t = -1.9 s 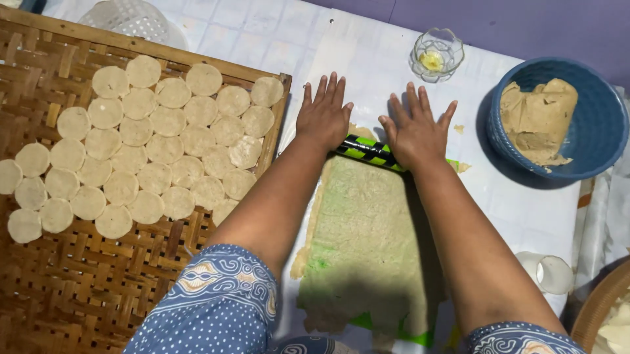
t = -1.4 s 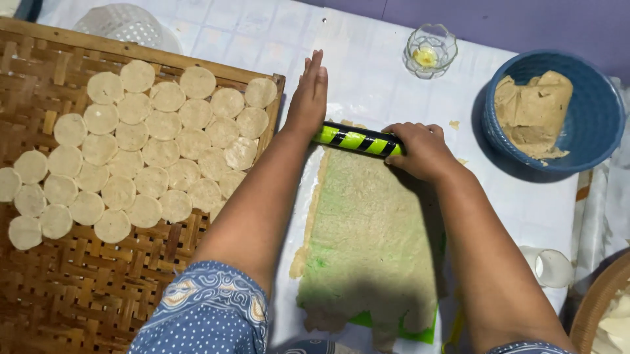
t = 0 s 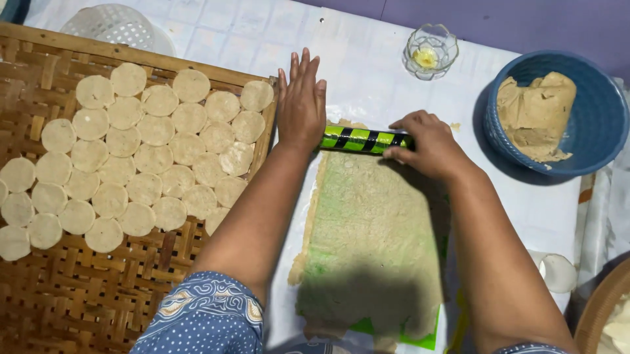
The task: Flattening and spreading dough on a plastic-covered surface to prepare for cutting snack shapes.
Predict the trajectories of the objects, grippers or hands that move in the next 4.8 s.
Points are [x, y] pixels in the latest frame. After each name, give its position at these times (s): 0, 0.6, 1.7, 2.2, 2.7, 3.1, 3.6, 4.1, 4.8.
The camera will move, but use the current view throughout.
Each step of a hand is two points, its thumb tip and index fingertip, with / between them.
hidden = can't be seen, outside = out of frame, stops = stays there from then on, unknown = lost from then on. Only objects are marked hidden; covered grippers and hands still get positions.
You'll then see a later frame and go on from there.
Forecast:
green and black striped rolling pin: [358, 140] [347, 211] [342, 163] [363, 256] [365, 280] [358, 320] [371, 333] [368, 335] [372, 340]
yellow plastic spatula: [461, 313] [461, 313] [461, 313] [461, 313] [461, 313] [461, 313] [468, 291] [401, 167] [383, 148]
left hand: [321, 81]/[316, 58] [316, 200]/[308, 171] [304, 186]/[295, 155] [333, 217]/[323, 185] [337, 263]/[337, 231] [322, 327]/[324, 292] [322, 344]/[322, 304] [320, 349]/[320, 313] [321, 352]/[321, 316]
right hand: [386, 156]/[392, 129] [385, 228]/[383, 198] [382, 184]/[380, 155] [395, 279]/[404, 242] [395, 280]/[407, 248] [436, 318]/[430, 301] [464, 288]/[474, 275] [401, 164]/[394, 157] [387, 148]/[381, 141]

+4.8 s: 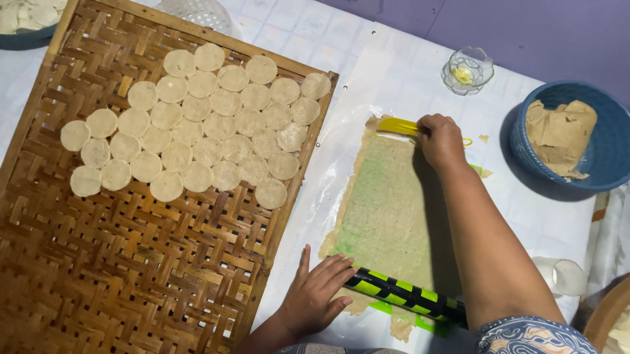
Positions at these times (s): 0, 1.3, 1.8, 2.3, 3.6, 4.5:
green and black striped rolling pin: [402, 294] [400, 291] [398, 283] [397, 262] [436, 283] [423, 240]
yellow plastic spatula: [423, 133] [421, 128] [485, 178] [556, 332] hidden hidden
strip of tan dough: [384, 122] [383, 121] [449, 156] [528, 285] hidden hidden
left hand: [353, 299]/[354, 271] [352, 294]/[354, 265] [377, 296]/[382, 270] [380, 278]/[382, 252] [420, 292]/[432, 266] [424, 223]/[421, 191]
right hand: [424, 136]/[420, 130] [412, 124]/[410, 125] [481, 172]/[475, 172] [552, 319]/[544, 314] [520, 315]/[521, 297] [466, 225]/[484, 201]

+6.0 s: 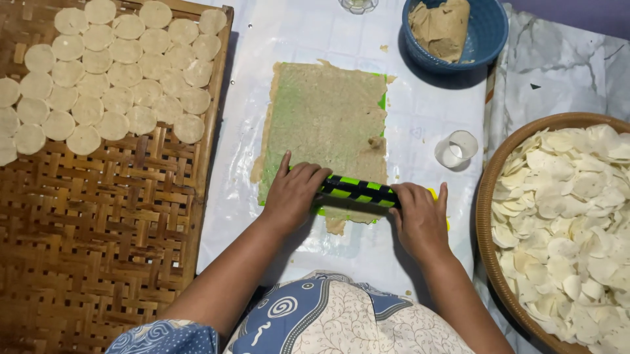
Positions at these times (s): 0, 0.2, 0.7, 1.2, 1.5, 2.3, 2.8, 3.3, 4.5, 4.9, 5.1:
green and black striped rolling pin: [354, 191] [352, 178] [353, 144] [346, 171] [348, 167] [341, 190] [346, 213] [346, 177] [322, 184] [321, 175] [320, 193]
left hand: [322, 193]/[328, 170] [337, 185]/[337, 154] [345, 109]/[337, 84] [329, 167]/[322, 141] [323, 116]/[312, 95] [318, 174]/[315, 152] [305, 216]/[316, 195] [326, 141]/[316, 122] [291, 183]/[288, 160] [294, 160]/[287, 136] [288, 197]/[283, 169]
right hand: [390, 211]/[392, 187] [371, 198]/[390, 172] [387, 114]/[404, 94] [368, 177]/[385, 150] [388, 126]/[403, 106] [374, 180]/[382, 158] [389, 229]/[382, 204] [379, 147]/[389, 128] [340, 193]/[346, 165] [339, 169]/[353, 142] [334, 208]/[350, 174]

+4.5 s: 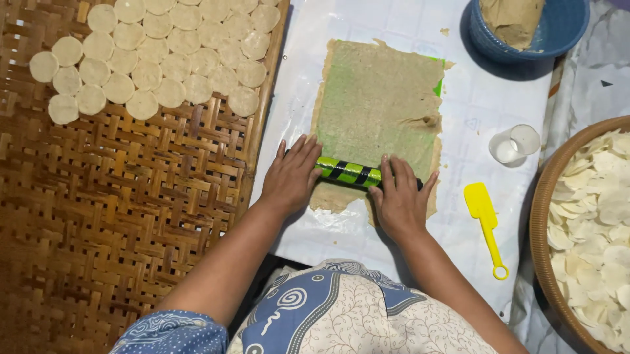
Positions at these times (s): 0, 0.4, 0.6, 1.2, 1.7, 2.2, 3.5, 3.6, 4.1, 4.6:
green and black striped rolling pin: [354, 174] [355, 165] [352, 184] [345, 185] [379, 139] [428, 126] [428, 113] [427, 111] [434, 76] [392, 120]
left hand: [323, 170]/[322, 146] [328, 147]/[323, 120] [319, 185]/[315, 155] [317, 194]/[316, 161] [379, 138]/[386, 108] [456, 98]/[464, 68] [413, 103]/[408, 70] [411, 116]/[410, 81] [440, 71]/[435, 35] [373, 126]/[385, 99]
right hand: [372, 186]/[383, 157] [374, 161]/[393, 132] [365, 200]/[386, 167] [368, 208]/[372, 173] [400, 181]/[404, 152] [440, 165]/[468, 145] [427, 130]/[450, 109] [409, 142]/[443, 114] [458, 98]/[483, 71] [425, 153]/[423, 122]

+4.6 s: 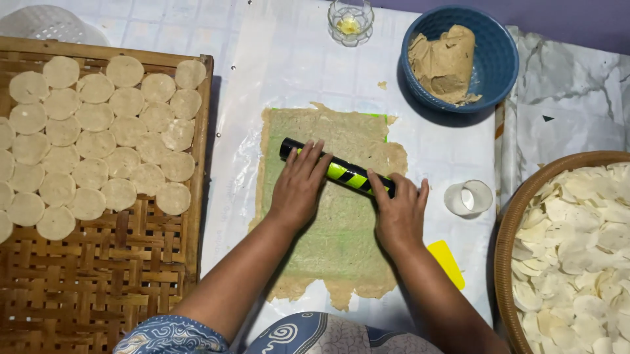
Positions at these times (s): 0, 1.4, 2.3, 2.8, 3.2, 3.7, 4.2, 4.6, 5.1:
green and black striped rolling pin: [343, 172] [373, 89] [329, 132] [328, 99] [306, 153] [308, 109] [308, 124] [323, 201] [330, 234]
left hand: [325, 180]/[332, 154] [392, 55]/[376, 35] [321, 120]/[314, 96] [286, 38]/[279, 14] [267, 161]/[268, 138] [290, 73]/[276, 52] [238, 108]/[228, 87] [293, 145]/[275, 122] [309, 235]/[300, 205]
right hand: [379, 198]/[371, 170] [397, 120]/[416, 91] [352, 131]/[371, 107] [362, 124]/[361, 94] [336, 168]/[332, 140] [322, 84]/[337, 58] [342, 148]/[338, 118] [347, 208]/[351, 173] [348, 245]/[361, 211]

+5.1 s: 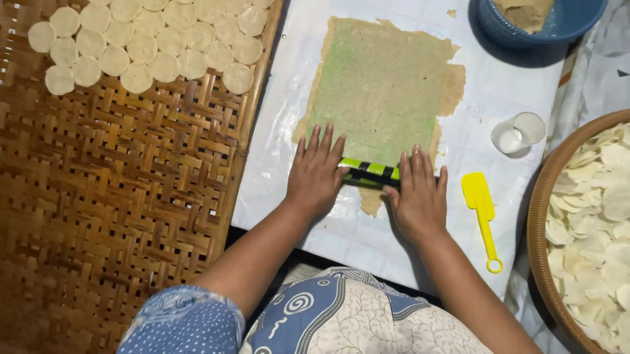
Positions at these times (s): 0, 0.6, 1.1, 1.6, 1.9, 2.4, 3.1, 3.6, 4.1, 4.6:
green and black striped rolling pin: [368, 171] [366, 201] [316, 144] [293, 150] [295, 152] [296, 157] [306, 162] [309, 133] [304, 129] [304, 123]
yellow plastic spatula: [482, 219] [481, 224] [406, 218] [371, 202] [367, 216] [374, 168] [351, 220] [366, 184] [367, 174] [366, 189]
left hand: [347, 168]/[344, 137] [349, 214]/[348, 183] [314, 184]/[293, 171] [299, 180]/[291, 184] [300, 181]/[293, 185] [300, 182]/[294, 188] [307, 187]/[304, 193] [311, 158]/[307, 165] [308, 151]/[303, 158] [307, 150]/[304, 157]
right hand: [384, 185]/[403, 156] [476, 228]/[488, 207] [407, 219]/[407, 214] [378, 204]/[373, 199] [374, 213]/[374, 218] [374, 166]/[376, 160] [349, 213]/[355, 214] [368, 183]/[370, 182] [371, 185]/[369, 158] [371, 198]/[367, 181]

